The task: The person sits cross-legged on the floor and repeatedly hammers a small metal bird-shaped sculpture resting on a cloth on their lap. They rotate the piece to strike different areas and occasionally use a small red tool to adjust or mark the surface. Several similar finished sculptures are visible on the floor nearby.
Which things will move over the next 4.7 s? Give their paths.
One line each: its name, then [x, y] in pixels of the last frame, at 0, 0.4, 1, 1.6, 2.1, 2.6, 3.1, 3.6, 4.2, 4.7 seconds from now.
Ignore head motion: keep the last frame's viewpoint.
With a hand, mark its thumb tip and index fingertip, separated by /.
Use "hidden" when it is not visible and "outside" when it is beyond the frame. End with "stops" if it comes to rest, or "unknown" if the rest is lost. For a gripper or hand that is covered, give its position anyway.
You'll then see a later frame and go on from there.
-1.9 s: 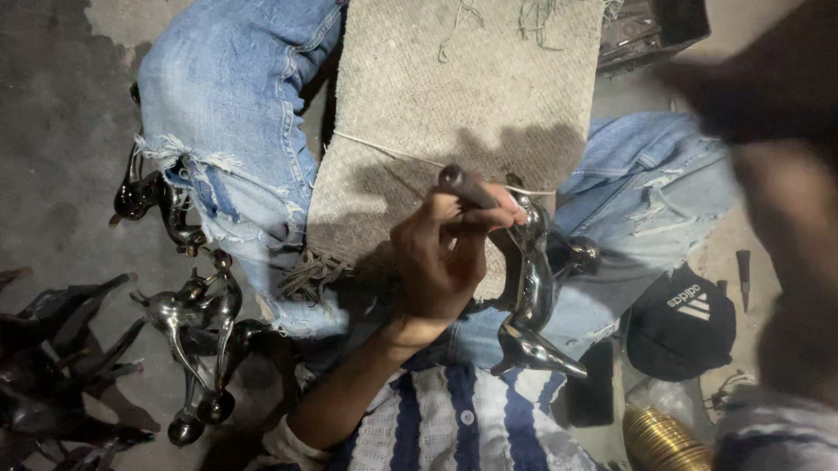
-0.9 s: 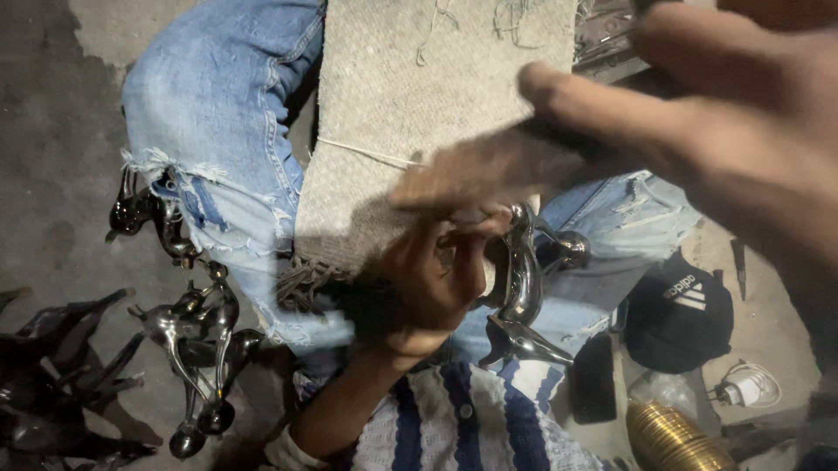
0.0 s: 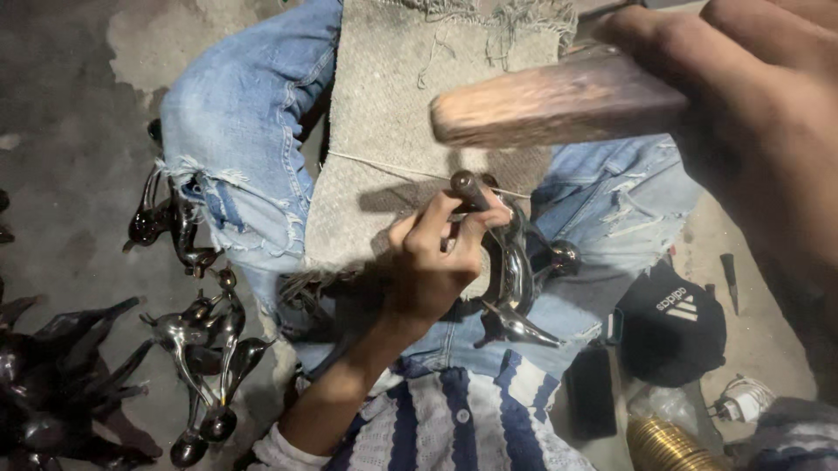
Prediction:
wooden mallet stick: [576, 102] [622, 117] [573, 149] [642, 157] [805, 186] [789, 270] [772, 336] [755, 177] [524, 138] [545, 178]
small red-tipped metal chisel: [477, 195] [484, 202] [490, 204] [525, 203] [570, 207] [587, 237] [492, 193] [456, 208] [460, 213] [470, 220]
left hand: [482, 214]/[487, 216] [491, 214]/[488, 200] [495, 211]/[501, 208] [520, 218]/[521, 200] [535, 221]/[576, 200] [525, 232]/[585, 231] [519, 213]/[526, 206] [470, 217]/[477, 219] [469, 225]/[480, 224] [486, 217]/[471, 199]
right hand: [668, 85]/[644, 57] [722, 125]/[682, 48] [676, 124]/[609, 87] [702, 152]/[677, 97] [713, 191]/[758, 160] [713, 245]/[770, 236] [675, 279]/[739, 266] [655, 198]/[672, 165] [625, 145]/[550, 97] [638, 178]/[583, 116]

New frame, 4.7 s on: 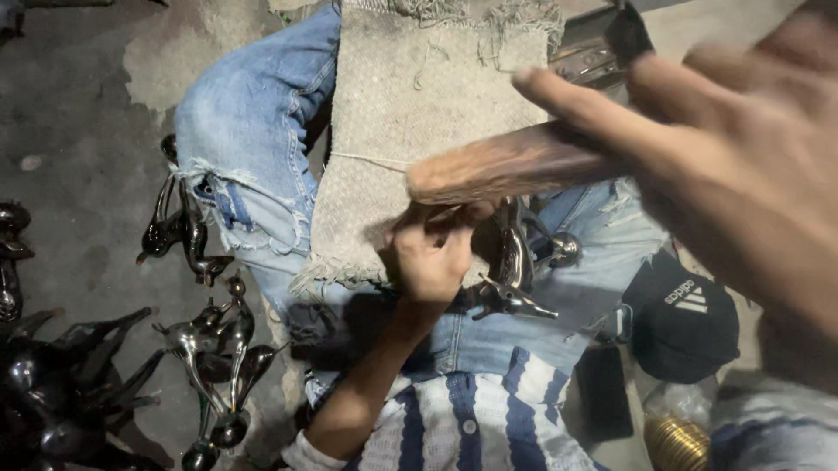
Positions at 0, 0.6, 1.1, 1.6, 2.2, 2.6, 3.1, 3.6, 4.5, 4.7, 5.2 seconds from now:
wooden mallet stick: [537, 157] [688, 136] [536, 183] [588, 168] [626, 155] [658, 163] [817, 141] [666, 204] [750, 282] [746, 210] [643, 101]
small red-tipped metal chisel: [468, 206] [481, 213] hidden hidden [518, 187] [544, 185] [564, 185] [590, 195] [476, 162] [465, 189] [456, 196]
left hand: [483, 203]/[468, 186] [505, 207]/[490, 196] [483, 218]/[492, 205] [496, 216]/[499, 208] [514, 200]/[533, 169] [517, 208]/[539, 172] [510, 208]/[551, 177] [519, 203]/[584, 183] [496, 184]/[501, 170] [485, 198]/[486, 189] [465, 200]/[472, 182]
right hand: [627, 152]/[569, 92] [674, 157]/[685, 109] [624, 144]/[539, 103] [681, 151]/[613, 97] [708, 180]/[673, 100] [684, 188]/[701, 135] [671, 180]/[748, 87] [670, 235]/[693, 175] [653, 243]/[699, 233] [647, 224]/[674, 212] [599, 114]/[625, 73]

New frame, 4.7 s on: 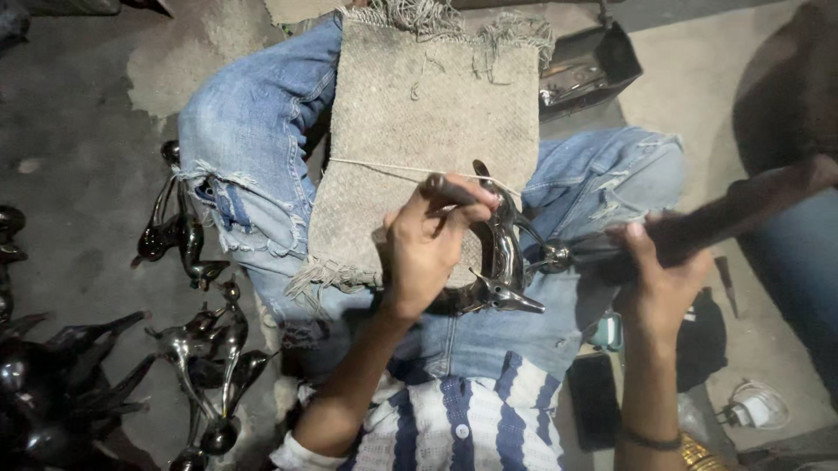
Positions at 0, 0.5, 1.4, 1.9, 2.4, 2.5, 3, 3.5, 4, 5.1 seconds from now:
wooden mallet stick: [727, 217] [623, 109] [493, 181] [534, 177] [642, 170] [638, 159] [641, 169] [626, 149] [741, 92] [754, 199]
small red-tipped metal chisel: [458, 192] [449, 199] hidden hidden [483, 216] [491, 220] [513, 206] [529, 184] [543, 167] [476, 175]
left hand: [477, 201]/[479, 193] [458, 203]/[465, 186] [466, 224]/[475, 214] [470, 214]/[463, 212] [484, 234]/[486, 211] [489, 227]/[496, 201] [512, 220]/[512, 195] [519, 200]/[534, 171] [519, 180]/[541, 160] [486, 185]/[495, 172]
right hand: [633, 230]/[659, 219] [584, 121]/[606, 82] [566, 126]/[519, 96] [586, 158]/[574, 103] [636, 157]/[636, 73] [642, 146]/[651, 67] [657, 145]/[661, 93] [665, 170]/[631, 104] [678, 134]/[737, 82] [668, 203]/[702, 186]

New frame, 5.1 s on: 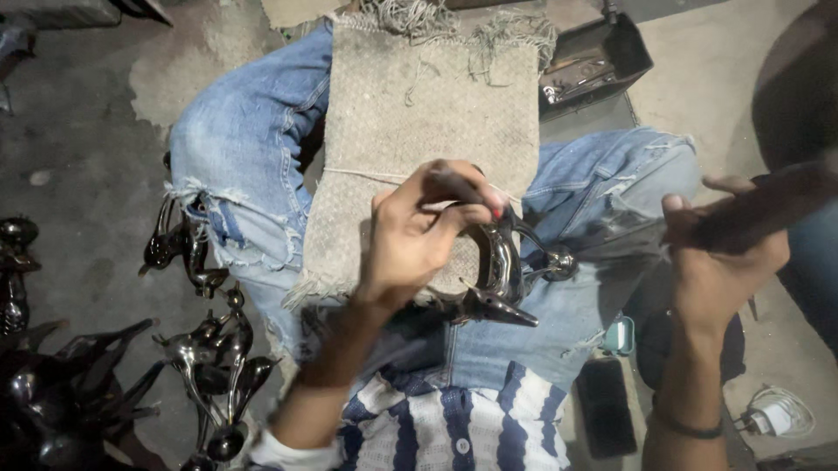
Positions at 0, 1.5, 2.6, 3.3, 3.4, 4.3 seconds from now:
wooden mallet stick: [766, 209] [457, 178] [526, 151] [567, 136] [603, 80] [602, 131]
small red-tipped metal chisel: [465, 191] [445, 223] [476, 206] [502, 193] [507, 185] [531, 182]
left hand: [476, 201]/[484, 188] [464, 227]/[452, 224] [491, 221]/[488, 214] [503, 208]/[506, 190] [502, 209]/[503, 178] [509, 203]/[530, 165]
right hand: [673, 213]/[711, 194] [549, 119]/[466, 107] [620, 120]/[573, 99] [671, 163]/[606, 82] [620, 137]/[606, 82] [652, 172]/[632, 104]

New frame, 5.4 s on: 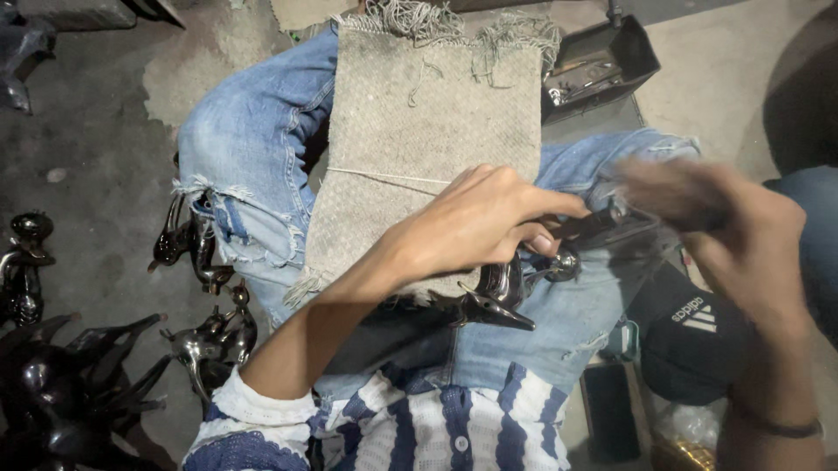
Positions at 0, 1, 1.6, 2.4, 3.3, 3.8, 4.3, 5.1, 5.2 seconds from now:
wooden mallet stick: [674, 196] [648, 145] [520, 38] [420, 132] [506, 109] [555, 121] [593, 70] [664, 75] [617, 132]
small red-tipped metal chisel: [579, 226] [455, 203] [456, 198] [446, 221] [464, 204] [491, 192] [509, 186] [525, 189] [529, 189]
left hand: [549, 246]/[578, 212] [467, 213]/[467, 194] [462, 212]/[467, 202] [467, 227]/[455, 221] [469, 221]/[467, 216] [495, 210]/[497, 185] [507, 211]/[509, 166] [513, 206]/[528, 171] [512, 208]/[528, 172]
right hand: [687, 234]/[683, 169] [602, 155]/[630, 136] [557, 112]/[507, 72] [514, 106]/[442, 80] [574, 137]/[527, 52] [633, 137]/[578, 71] [606, 132]/[593, 65] [636, 150]/[645, 79] [640, 179]/[621, 98]

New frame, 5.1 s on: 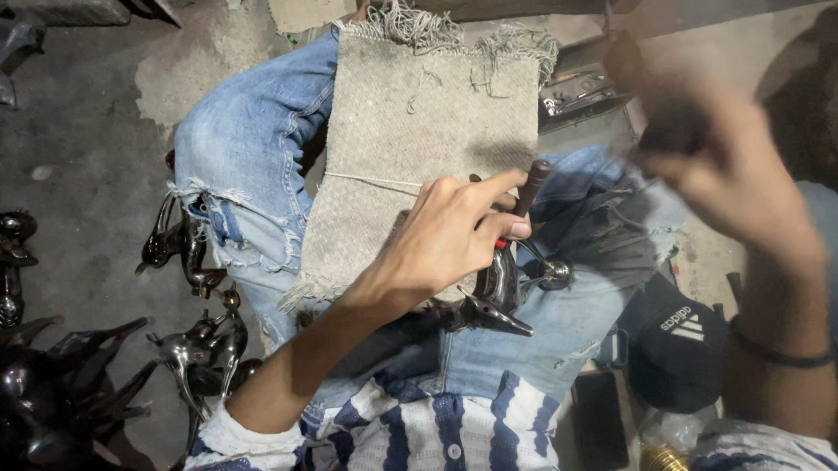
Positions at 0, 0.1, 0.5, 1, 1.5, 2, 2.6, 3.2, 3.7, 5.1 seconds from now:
wooden mallet stick: [661, 92] [616, 145] [638, 199] [662, 229] [719, 105] [475, 153] [601, 203] [574, 343] [535, 333] [536, 342]
small red-tipped metal chisel: [525, 199] [529, 200] [559, 217] [559, 234] [456, 210] [460, 217] [384, 248] [384, 303] [374, 331] [390, 370]
shiny dark metal animal figurine: [498, 275] [498, 275] [498, 275] [498, 275] [498, 275] [498, 275] [498, 275] [470, 272] [420, 337] [453, 353]
white string: [390, 182] [390, 182] [390, 182] [390, 182] [390, 182] [390, 182] [390, 182] [390, 182] [390, 182] [387, 262]
left hand: [514, 216]/[529, 181] [512, 218]/[529, 183] [512, 226]/[559, 199] [532, 240]/[573, 218] [464, 227]/[466, 214] [467, 230]/[467, 218] [402, 265]/[409, 267] [451, 315]/[406, 337] [419, 355]/[407, 341] [446, 438]/[425, 379]
right hand: [633, 164]/[643, 95] [637, 192]/[620, 113] [667, 245]/[655, 173] [652, 263]/[670, 203] [630, 158]/[677, 96] [546, 132]/[494, 103] [554, 252]/[568, 210] [548, 345]/[550, 319] [559, 348]/[537, 315] [515, 365]/[521, 349]

